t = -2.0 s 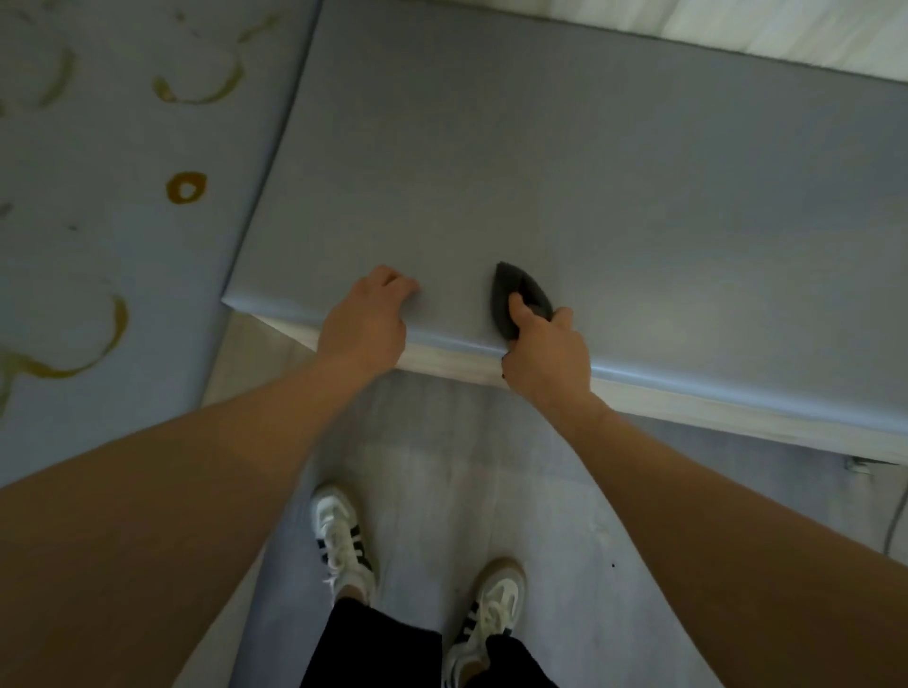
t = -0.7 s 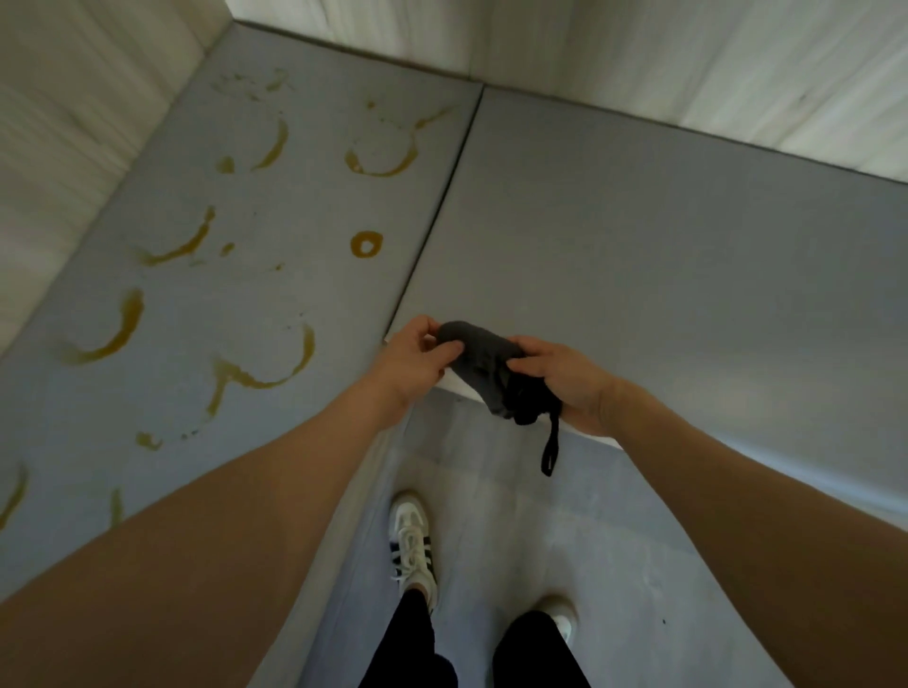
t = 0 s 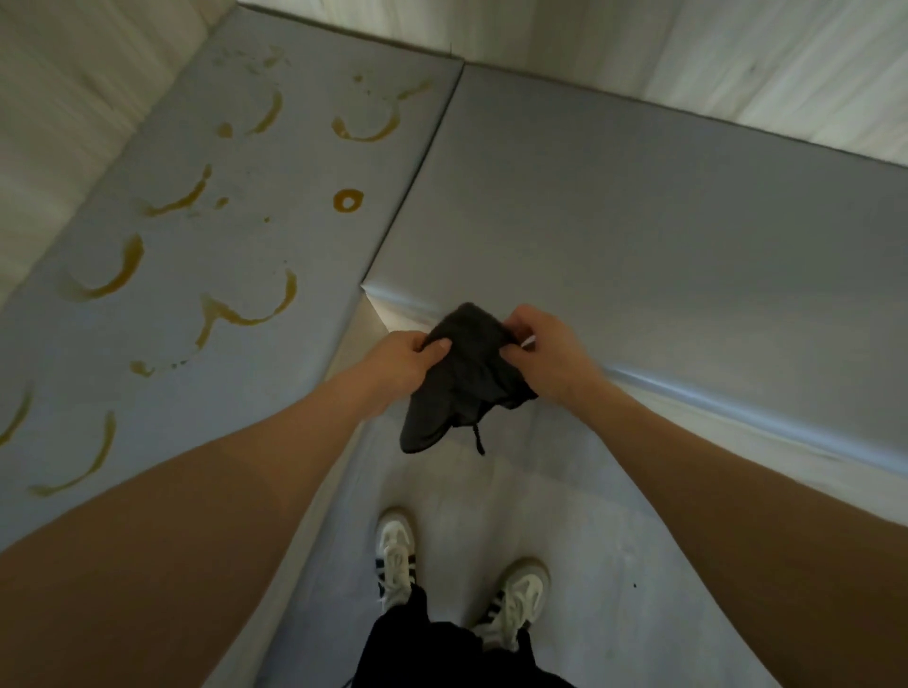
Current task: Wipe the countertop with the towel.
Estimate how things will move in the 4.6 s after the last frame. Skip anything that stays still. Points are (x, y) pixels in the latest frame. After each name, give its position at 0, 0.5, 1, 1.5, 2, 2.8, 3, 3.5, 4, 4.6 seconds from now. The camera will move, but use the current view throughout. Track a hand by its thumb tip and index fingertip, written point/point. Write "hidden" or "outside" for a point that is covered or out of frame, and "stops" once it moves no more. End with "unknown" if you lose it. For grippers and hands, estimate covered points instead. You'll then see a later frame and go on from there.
purple and gray towel: (465, 372) (493, 356) (482, 358) (460, 398) (464, 405) (500, 392) (496, 388) (423, 312) (392, 285) (427, 300)
left hand: (451, 342)/(447, 356) (505, 375)/(488, 363) (450, 310)/(467, 321) (461, 309)/(476, 325) (479, 309)/(460, 333) (455, 354)/(413, 343) (503, 402)/(491, 361) (395, 297)/(409, 324) (326, 336)/(349, 307) (321, 338)/(347, 311)
right hand: (504, 345)/(504, 338) (492, 319)/(503, 321) (566, 366)/(561, 361) (479, 411)/(485, 408) (508, 413)/(519, 417) (526, 387)/(521, 369) (490, 365)/(480, 341) (440, 311)/(426, 277) (391, 321)/(374, 321) (424, 333)/(426, 332)

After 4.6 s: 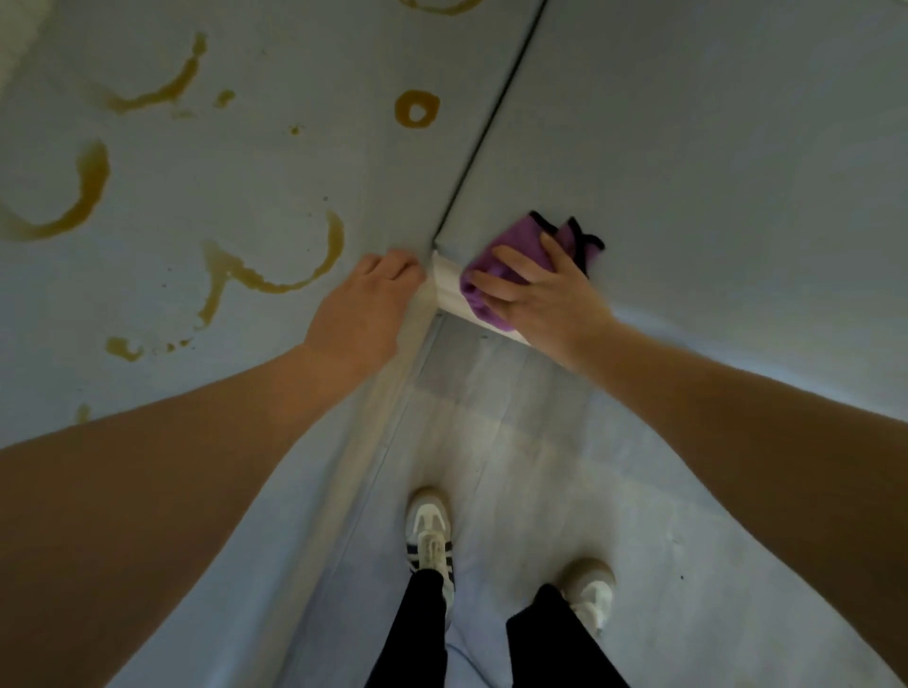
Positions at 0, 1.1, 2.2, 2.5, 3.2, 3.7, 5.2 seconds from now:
purple and gray towel: (522, 267) outside outside outside outside outside outside
left hand: (377, 315)/(413, 278) (853, 402)/(890, 378) outside outside outside outside outside
right hand: (518, 315)/(513, 310) outside outside outside outside outside outside

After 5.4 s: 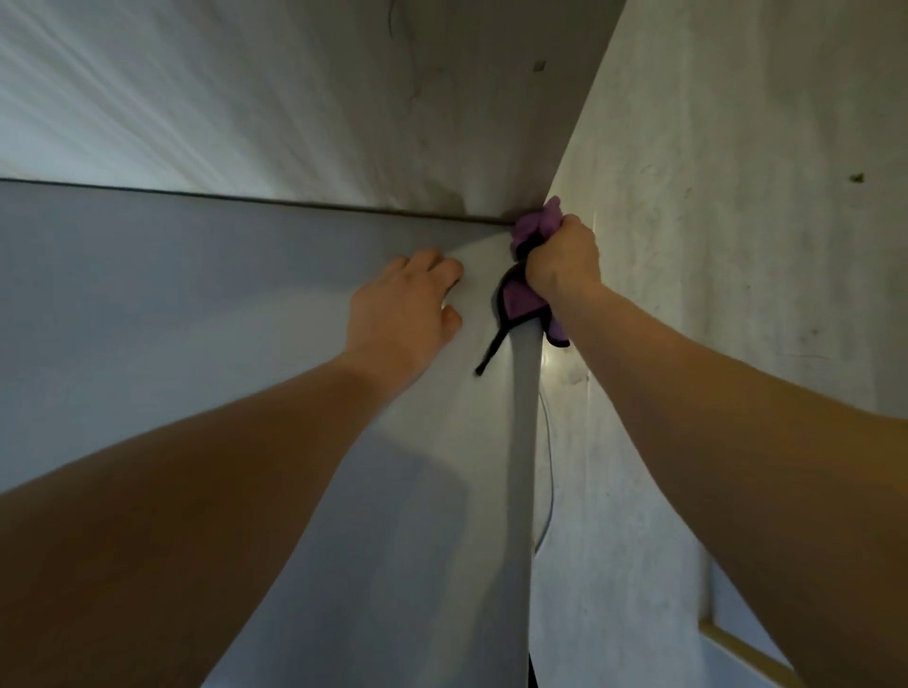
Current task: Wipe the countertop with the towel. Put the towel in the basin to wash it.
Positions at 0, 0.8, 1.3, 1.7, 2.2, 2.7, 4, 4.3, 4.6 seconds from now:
purple and gray towel: (529, 272) outside hidden hidden hidden hidden outside outside outside
left hand: (452, 300)/(454, 267) outside unknown
right hand: (537, 244)/(547, 229) outside unknown

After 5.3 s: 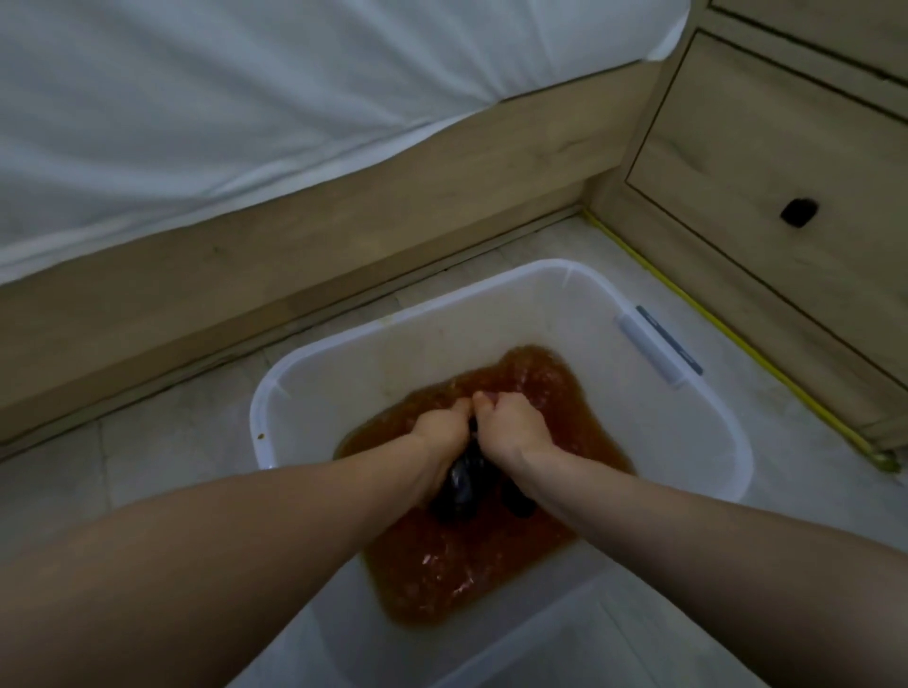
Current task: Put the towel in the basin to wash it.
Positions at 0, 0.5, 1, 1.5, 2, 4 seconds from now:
purple and gray towel: (471, 475) (477, 477) (455, 444) (468, 442) (478, 440) (456, 455)
left hand: (473, 394)/(484, 424) (464, 445)/(433, 410) (467, 382)/(486, 413) (460, 403)/(445, 418) (451, 437)/(419, 403) (457, 391)/(482, 397)
right hand: (477, 390)/(478, 411) (518, 472)/(483, 429) (444, 397)/(448, 392) (476, 392)/(491, 399) (533, 456)/(518, 396) (446, 376)/(443, 400)

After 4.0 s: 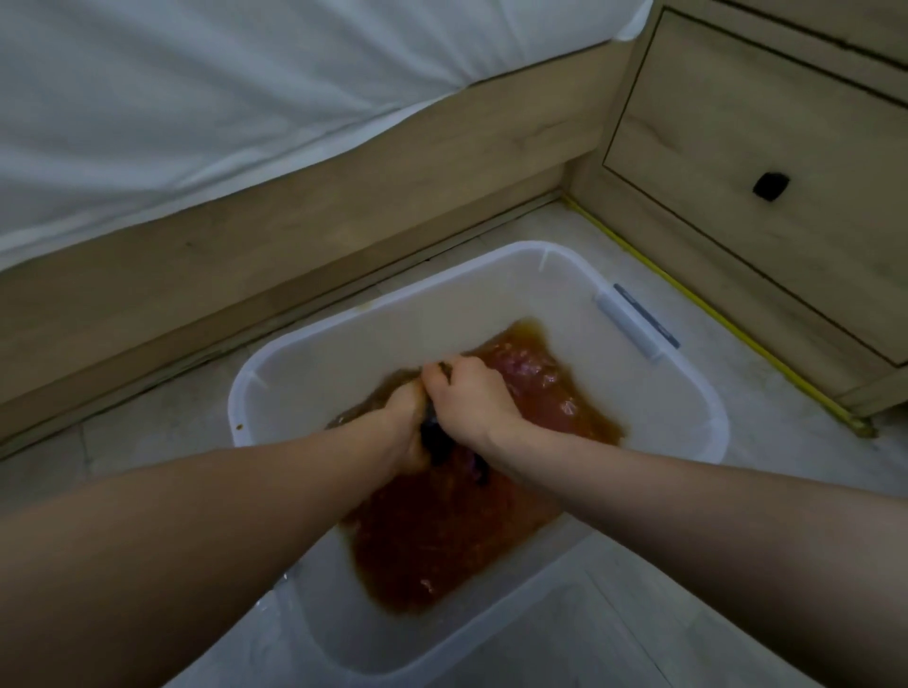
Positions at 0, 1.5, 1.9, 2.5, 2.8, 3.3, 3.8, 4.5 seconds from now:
purple and gray towel: (440, 438) (451, 461) (445, 455) (464, 387) (477, 360) (428, 370) (467, 431) (479, 428)
right hand: (426, 360)/(425, 385) (440, 370)/(444, 406) (490, 461)/(437, 425) (479, 386)/(449, 360) (515, 317)/(510, 294) (504, 386)/(474, 330) (478, 437)/(471, 413) (465, 468)/(469, 456)

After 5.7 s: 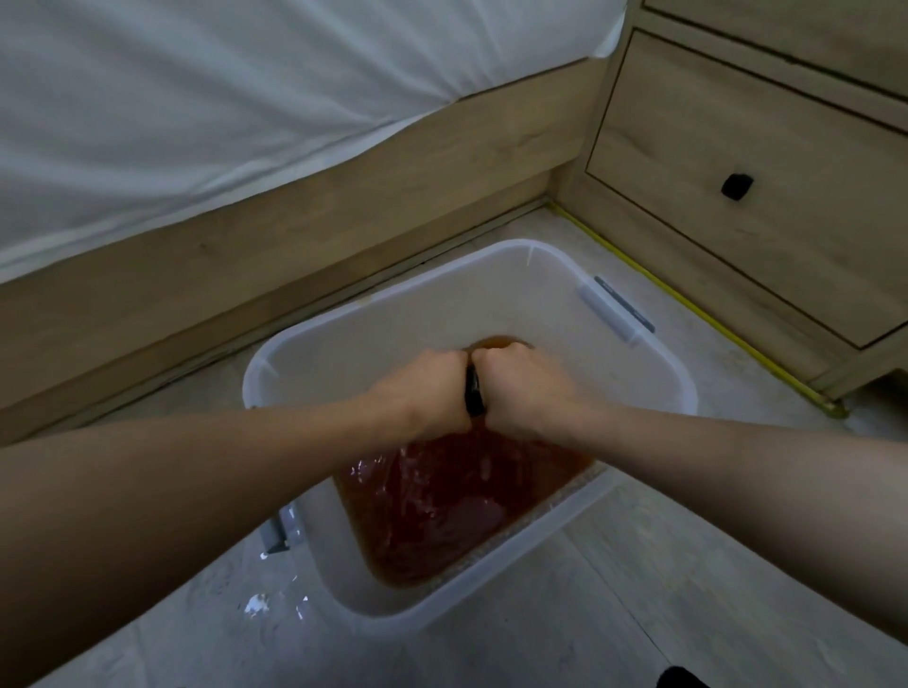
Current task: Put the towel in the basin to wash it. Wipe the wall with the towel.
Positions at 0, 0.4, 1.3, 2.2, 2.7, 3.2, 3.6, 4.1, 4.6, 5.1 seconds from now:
purple and gray towel: (474, 390) (482, 380) (494, 380) (548, 335) hidden hidden hidden hidden hidden hidden
left hand: (467, 410)/(462, 390) (472, 379)/(480, 350) (490, 379)/(492, 353) (554, 372)/(517, 321) unknown
right hand: (484, 397)/(484, 388) (479, 398)/(477, 383) (477, 412)/(484, 387) (543, 367)/(540, 311) unknown

